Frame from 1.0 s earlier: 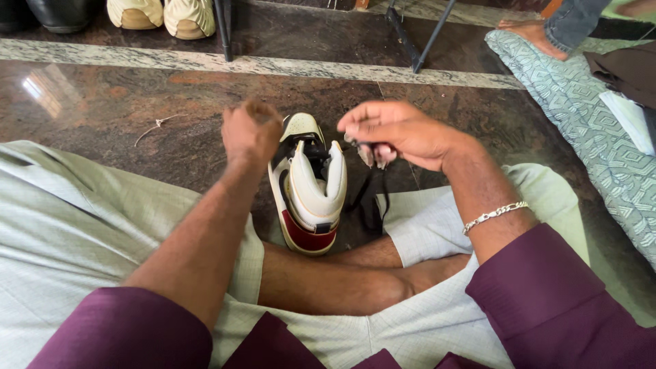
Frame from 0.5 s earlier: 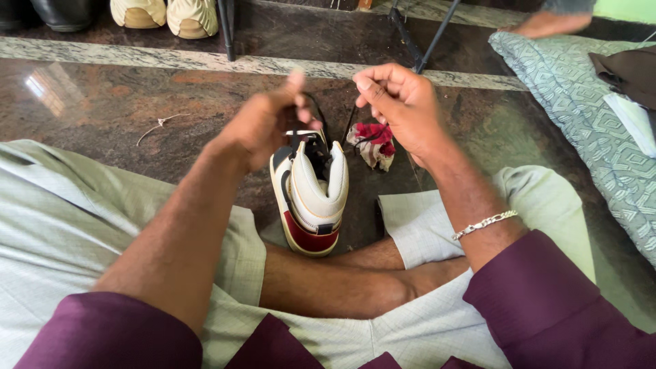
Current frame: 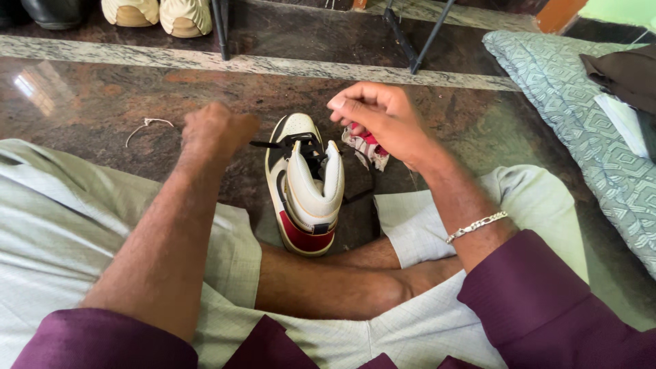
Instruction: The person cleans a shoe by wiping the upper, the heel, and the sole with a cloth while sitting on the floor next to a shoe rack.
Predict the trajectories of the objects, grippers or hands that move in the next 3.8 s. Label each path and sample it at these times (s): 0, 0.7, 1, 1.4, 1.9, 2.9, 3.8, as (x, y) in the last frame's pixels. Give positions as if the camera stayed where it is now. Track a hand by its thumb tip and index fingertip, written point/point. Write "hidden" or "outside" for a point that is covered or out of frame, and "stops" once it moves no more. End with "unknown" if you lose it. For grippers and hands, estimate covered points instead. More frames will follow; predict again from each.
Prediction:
white, red and black high-top sneaker: (305, 187) (317, 191) (314, 191) (313, 194) (315, 191) (320, 193) (313, 198)
black shoelace: (299, 145) (318, 158) (320, 152) (322, 165) (316, 149) (347, 145) (356, 192)
left hand: (253, 124)/(231, 126) (308, 148)/(309, 144) (311, 151)/(306, 158) (314, 172)/(303, 159) (326, 121)/(317, 142) (336, 162)/(333, 144) (337, 142)/(317, 149)
right hand: (341, 106)/(335, 101) (337, 156)/(323, 155) (336, 163)/(317, 136) (327, 163)/(314, 136) (335, 149)/(334, 156) (340, 128)/(327, 122) (332, 156)/(335, 155)

